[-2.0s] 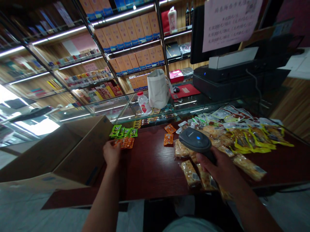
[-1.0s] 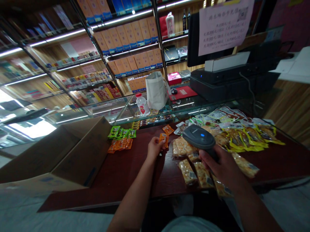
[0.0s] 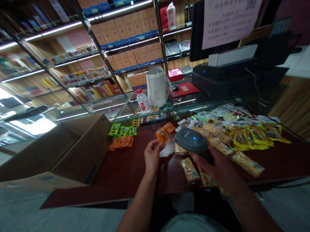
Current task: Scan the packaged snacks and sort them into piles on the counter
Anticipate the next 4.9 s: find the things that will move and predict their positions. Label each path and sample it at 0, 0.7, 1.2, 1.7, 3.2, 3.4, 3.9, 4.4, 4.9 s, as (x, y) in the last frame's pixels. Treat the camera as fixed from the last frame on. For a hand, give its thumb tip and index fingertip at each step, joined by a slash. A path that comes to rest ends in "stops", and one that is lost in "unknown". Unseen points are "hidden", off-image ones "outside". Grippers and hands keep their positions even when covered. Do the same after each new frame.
gray handheld barcode scanner: (192, 141) (192, 143) (194, 142) (196, 141) (231, 127) (230, 126) (221, 121) (210, 130) (188, 141)
small orange snack packet: (162, 135) (164, 135) (153, 135) hidden (112, 142) stops
small orange snack packet: (170, 128) (170, 128) (170, 128) (170, 128) hidden hidden (165, 135) (165, 135) (163, 132)
left hand: (163, 142)/(160, 141) (165, 142)/(163, 141) (153, 141)/(150, 141) unknown

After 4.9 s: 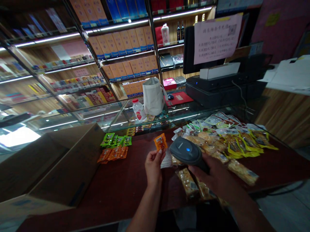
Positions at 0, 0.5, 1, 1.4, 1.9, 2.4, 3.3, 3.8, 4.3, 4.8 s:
gray handheld barcode scanner: (186, 151) (187, 152) (191, 152) (198, 147) (203, 146) (233, 134) (227, 143) (202, 159) (199, 182) (208, 182)
small orange snack packet: (161, 142) (162, 142) (158, 144) (110, 152) (107, 154) stops
clear-wrapped golden pastry: (223, 200) (223, 200) (223, 200) (223, 200) (223, 200) (226, 188) (211, 179) (194, 188) (180, 187) (167, 186)
left hand: (162, 150)/(159, 152) (163, 150)/(160, 152) (158, 151)/(156, 153) (111, 159)/(108, 160) (110, 157)/(106, 159) (228, 213)/(221, 180) (214, 195)/(201, 164) (196, 195)/(182, 165) unknown
right hand: (188, 165)/(185, 161) (189, 165)/(186, 161) (192, 165)/(190, 161) (199, 161)/(203, 165) (203, 159)/(209, 166) (229, 148)/(231, 155) (224, 157)/(227, 163) (197, 179)/(199, 167) (197, 205)/(198, 189) (207, 206)/(210, 198)

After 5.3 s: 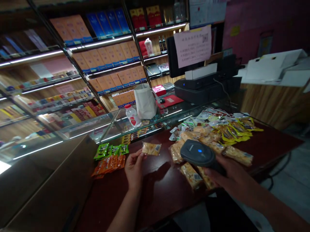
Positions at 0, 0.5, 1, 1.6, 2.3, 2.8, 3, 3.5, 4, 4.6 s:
gray handheld barcode scanner: (198, 153) (185, 154) (187, 156) (204, 159) (207, 159) (211, 157) (209, 149) (210, 141) (189, 140) (175, 142)
clear-wrapped golden pastry: (152, 149) (153, 148) (154, 148) (127, 166) (107, 189) (98, 186) (96, 190) stops
clear-wrapped golden pastry: (191, 176) (191, 176) (191, 176) (191, 176) (191, 176) (191, 176) (191, 176) (191, 174) (157, 161) (147, 153)
left hand: (143, 152)/(141, 153) (145, 154)/(143, 155) (144, 155)/(144, 155) (116, 167)/(115, 169) (113, 193)/(113, 185) (98, 197)/(105, 184) (140, 182)/(141, 174) (198, 186)/(185, 162) (162, 164)/(153, 155) (148, 153)/(145, 146)
right hand: (202, 167)/(201, 168) (187, 165)/(184, 159) (189, 167)/(187, 164) (208, 174)/(215, 180) (213, 174)/(224, 184) (214, 171)/(222, 178) (213, 163)/(219, 170) (213, 155)/(217, 160) (194, 152)/(198, 157) (181, 157)/(184, 159)

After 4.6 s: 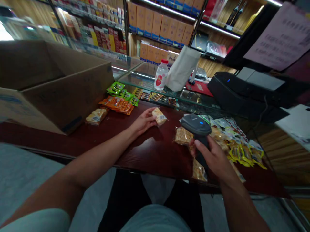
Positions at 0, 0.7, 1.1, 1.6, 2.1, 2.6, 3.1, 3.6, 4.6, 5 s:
gray handheld barcode scanner: (196, 125) (189, 134) (189, 135) (193, 137) (201, 143) (209, 144) (217, 146) (245, 143) (223, 139) (208, 122)
clear-wrapped golden pastry: (159, 117) (165, 120) (165, 120) (162, 120) (133, 129) (126, 122) (110, 117) stops
clear-wrapped golden pastry: (199, 170) (199, 170) (199, 170) (199, 170) (199, 170) (199, 170) (199, 170) (201, 167) (205, 150) (193, 135)
left hand: (157, 118)/(156, 110) (159, 118)/(155, 117) (160, 118)/(155, 118) (157, 116)/(154, 115) (134, 121)/(135, 118) (129, 132)/(132, 126) (107, 126)/(113, 122) (197, 179)/(203, 159) (201, 157)/(191, 130) (185, 126)/(180, 125)
right hand: (194, 141)/(192, 143) (187, 148)/(190, 155) (187, 148)/(190, 156) (190, 151)/(193, 160) (198, 158)/(200, 167) (206, 159)/(207, 167) (213, 161)/(214, 172) (236, 157)/(231, 164) (206, 155)/(211, 153) (195, 140)/(200, 138)

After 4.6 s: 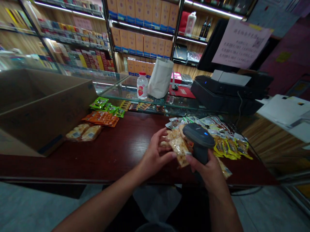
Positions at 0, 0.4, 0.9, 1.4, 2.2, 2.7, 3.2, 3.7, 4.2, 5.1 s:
gray handheld barcode scanner: (199, 137) (183, 123) (172, 128) (170, 132) (179, 137) (186, 140) (196, 140) (217, 140) (218, 140) (198, 139)
clear-wrapped golden pastry: (180, 150) (168, 137) (148, 119) (149, 120) (137, 126) (117, 140) (108, 131) (111, 135) stops
clear-wrapped golden pastry: hidden hidden hidden hidden hidden hidden hidden hidden (184, 128) (183, 150)
left hand: (178, 157)/(169, 133) (161, 130)/(160, 129) (139, 117)/(138, 118) (140, 118)/(139, 119) (131, 119)/(129, 121) (118, 137)/(119, 136) (110, 143)/(115, 143) (179, 149)/(179, 122) (185, 137)/(185, 114) (174, 138)/(172, 139)
right hand: (185, 155)/(191, 152) (173, 142)/(180, 139) (170, 138)/(172, 146) (169, 142)/(171, 150) (178, 149)/(180, 158) (185, 151)/(186, 160) (194, 152)/(193, 162) (212, 150)/(207, 157) (214, 151)/(208, 156) (189, 160)/(191, 153)

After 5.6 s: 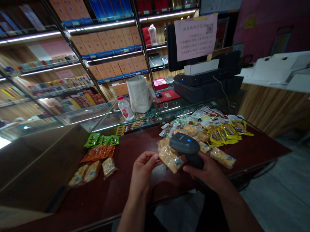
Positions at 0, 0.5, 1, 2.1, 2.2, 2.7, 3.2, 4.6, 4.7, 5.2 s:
gray handheld barcode scanner: (185, 144) (183, 155) (181, 157) (190, 160) (190, 159) (194, 161) (203, 160) (222, 144) (216, 144) (204, 148)
clear-wrapped golden pastry: (171, 159) (154, 147) (155, 148) (104, 165) (97, 164) (96, 169) hidden (105, 165) stops
clear-wrapped golden pastry: hidden hidden hidden (174, 151) (174, 151) (174, 151) (174, 151) (184, 147) (186, 150) (197, 166)
left hand: (160, 154)/(156, 156) (141, 152)/(140, 152) (141, 153)/(140, 152) (99, 158)/(95, 161) (96, 158)/(90, 161) (109, 164)/(107, 157) (119, 171)/(124, 162) (178, 157)/(165, 134) (182, 162)/(165, 138) (179, 170)/(175, 156)
right hand: (183, 166)/(186, 160) (189, 166)/(192, 177) (187, 172)/(190, 179) (196, 175)/(198, 183) (196, 174)/(198, 182) (200, 178)/(201, 186) (211, 178)/(208, 185) (228, 157)/(219, 168) (220, 158)/(212, 166) (197, 169)/(199, 164)

